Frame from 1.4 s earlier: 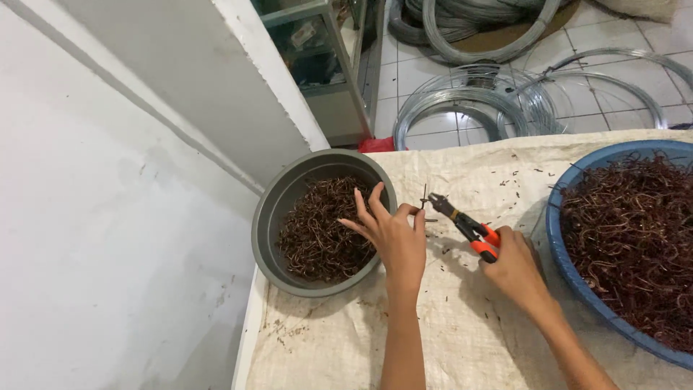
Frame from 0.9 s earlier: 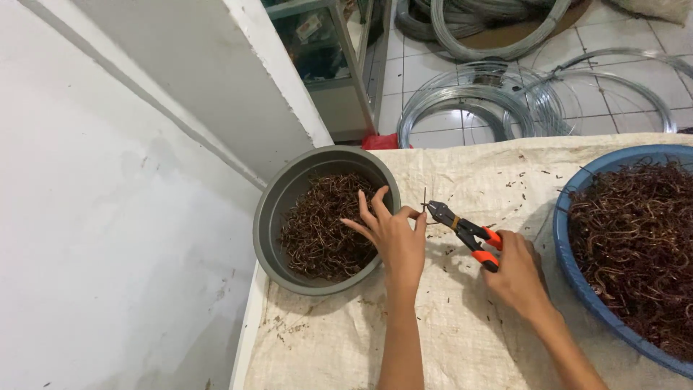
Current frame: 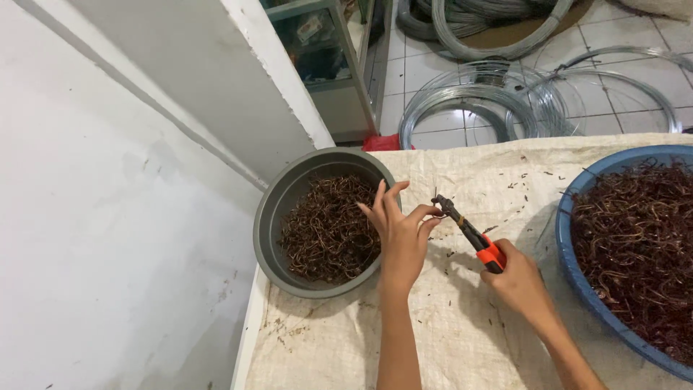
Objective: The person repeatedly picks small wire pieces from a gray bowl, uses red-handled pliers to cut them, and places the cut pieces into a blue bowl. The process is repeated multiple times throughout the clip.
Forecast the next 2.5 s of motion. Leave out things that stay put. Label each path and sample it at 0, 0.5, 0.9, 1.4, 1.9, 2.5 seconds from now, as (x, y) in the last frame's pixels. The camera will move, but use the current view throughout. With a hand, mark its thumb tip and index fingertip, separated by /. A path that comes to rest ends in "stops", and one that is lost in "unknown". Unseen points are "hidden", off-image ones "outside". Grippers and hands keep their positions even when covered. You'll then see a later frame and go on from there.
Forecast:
red and black handled cutting pliers: (471, 233) (471, 231) (467, 233) (468, 234) (461, 248) (461, 261)
small dark twisted wire piece: (437, 207) (433, 208) (431, 211) (431, 206) (422, 209) (409, 202)
left hand: (440, 218)/(437, 213) (430, 209)/(431, 214) (426, 208)/(428, 217) (425, 201)/(425, 196) (426, 215)/(419, 212) (405, 203)/(402, 206)
right hand: (482, 277)/(488, 255) (487, 274)/(491, 239) (482, 271)/(488, 237) (480, 276)/(481, 250) (483, 296)/(451, 291) (479, 303)/(465, 301)

